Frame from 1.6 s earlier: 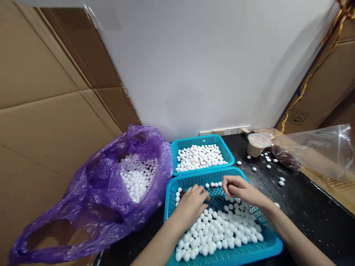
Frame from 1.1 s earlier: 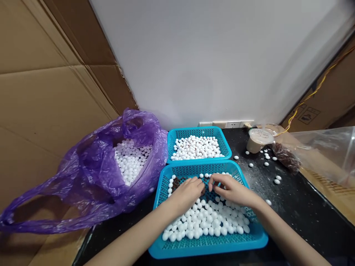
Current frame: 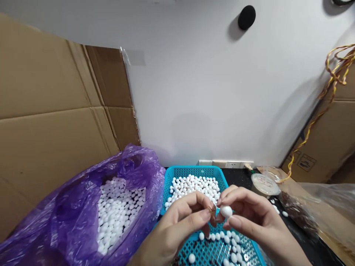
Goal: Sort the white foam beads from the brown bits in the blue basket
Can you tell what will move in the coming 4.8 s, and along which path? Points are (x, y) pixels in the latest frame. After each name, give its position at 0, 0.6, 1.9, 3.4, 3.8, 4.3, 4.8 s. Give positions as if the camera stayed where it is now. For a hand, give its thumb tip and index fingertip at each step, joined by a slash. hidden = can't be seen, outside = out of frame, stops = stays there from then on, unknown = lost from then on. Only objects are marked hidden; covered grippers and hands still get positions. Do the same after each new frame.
small bunch of brown bits: (212, 212) (218, 216) (218, 232) (216, 223) (216, 224) (216, 220) (216, 220)
left hand: (212, 212)/(213, 219) (217, 218)/(221, 227) (213, 232)/(216, 237) (216, 225)/(216, 225) (217, 224)/(217, 226) stops
right hand: (231, 225)/(227, 212) (231, 215)/(225, 211) outside (226, 226)/(226, 217) (228, 228)/(227, 219) (225, 223)/(225, 217) (224, 224)/(224, 217)

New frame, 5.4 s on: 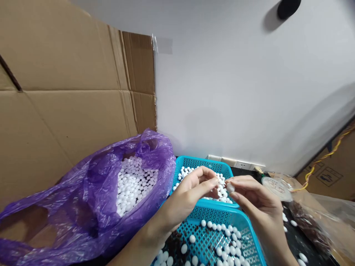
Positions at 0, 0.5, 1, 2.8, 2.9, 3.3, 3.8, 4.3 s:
white foam bead: (230, 188) (228, 196) (225, 198) hidden hidden hidden hidden hidden
left hand: (219, 179)/(218, 183) (226, 195)/(223, 198) (218, 203)/(221, 202) unknown
right hand: (233, 194)/(233, 187) (232, 203)/(230, 194) (231, 207)/(230, 201) outside outside outside outside outside

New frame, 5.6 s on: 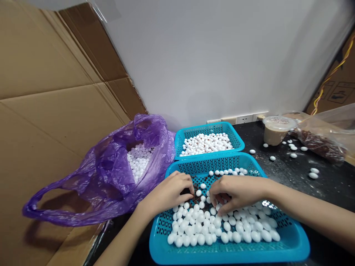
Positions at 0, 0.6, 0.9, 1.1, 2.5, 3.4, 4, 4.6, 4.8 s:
white foam bead: hidden hidden (212, 150) (210, 152) (207, 161) (208, 161) (207, 162) hidden hidden
small bunch of brown bits: hidden (214, 166) (210, 160) (208, 162) (206, 168) (208, 169) (207, 170) (209, 167) (209, 165)
left hand: (193, 196)/(194, 197) (213, 168)/(212, 169) (209, 161)/(206, 163) (208, 161)/(204, 163) (207, 168)/(206, 168) (208, 168)/(208, 171) (208, 170)/(208, 172) (209, 165)/(209, 171) (209, 164)/(209, 169)
right hand: (221, 216)/(217, 210) (217, 153)/(213, 152) (216, 148)/(212, 148) (215, 152)/(210, 151) (210, 161)/(206, 159) (211, 162)/(206, 159) (209, 163)/(205, 160) (221, 144)/(218, 141) (224, 141)/(219, 135)

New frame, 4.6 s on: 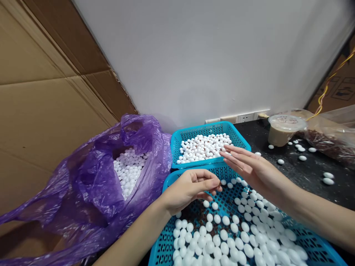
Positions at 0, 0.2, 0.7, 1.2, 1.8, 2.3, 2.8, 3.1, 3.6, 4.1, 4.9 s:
white foam bead: hidden hidden hidden hidden (217, 189) (223, 168) stops
left hand: (220, 182)/(220, 188) (220, 180)/(219, 185) (218, 179)/(215, 182) (216, 178)/(215, 181) (217, 183)/(212, 183) (221, 186)/(214, 182) (203, 195)/(206, 195) (203, 206)/(210, 204) (204, 198)/(209, 200) (208, 207)/(208, 207) (211, 210)/(215, 206)
right hand: (233, 152)/(227, 147) (238, 150)/(229, 141) (227, 164)/(223, 164) (230, 218)/(217, 209) (220, 196)/(220, 190) (223, 173)/(227, 169) (223, 170)/(227, 168) (223, 169)/(227, 168) (224, 169)/(227, 169) (224, 170)/(227, 168) (225, 173)/(228, 169)

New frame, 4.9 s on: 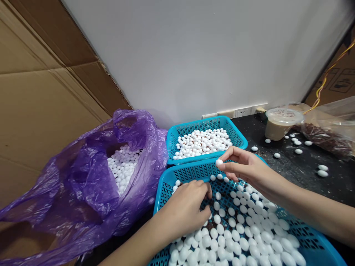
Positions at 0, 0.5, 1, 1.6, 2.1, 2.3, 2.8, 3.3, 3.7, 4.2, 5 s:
white foam bead: (219, 163) (219, 163) (218, 163) (214, 176) (214, 178) (214, 179) (214, 179) (214, 175) (214, 177) (213, 180) (213, 180)
small brown bit: hidden hidden (210, 168) (209, 172) (209, 175) (210, 176) (211, 177) (210, 173) (210, 175) (210, 179) (210, 180)
left hand: (206, 205)/(211, 201) (207, 202)/(210, 205) (210, 169)/(211, 175) (209, 170)/(214, 175) (211, 172)/(215, 179) (212, 173)/(216, 181) (213, 175)/(214, 185) (211, 170)/(215, 175) (212, 172)/(211, 169) (214, 177)/(198, 179) (213, 176)/(201, 177)
right hand: (219, 169)/(223, 164) (219, 168)/(222, 164) (218, 166)/(222, 166) (216, 183)/(218, 177) (216, 183)/(217, 180) (216, 183)/(217, 182) (216, 185)/(217, 183) (217, 182)/(216, 178) (217, 179)/(216, 181) (218, 185)/(216, 186) (217, 184)/(218, 186)

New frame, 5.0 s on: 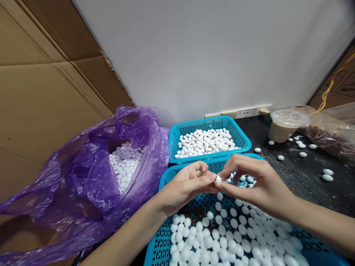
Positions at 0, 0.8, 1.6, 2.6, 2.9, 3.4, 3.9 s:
white foam bead: (218, 180) (220, 169) (216, 182) hidden hidden hidden hidden
left hand: (218, 176)/(205, 177) (214, 167)/(211, 166) (211, 179)/(214, 177) (207, 190)/(210, 194) (204, 201)/(206, 201) (204, 200)/(205, 204) (211, 189)/(212, 190)
right hand: (223, 184)/(223, 186) (221, 174)/(224, 173) (217, 186)/(218, 184) (219, 172)/(219, 173) (224, 191)/(221, 193) (232, 203)/(226, 207) (239, 225)/(234, 219)

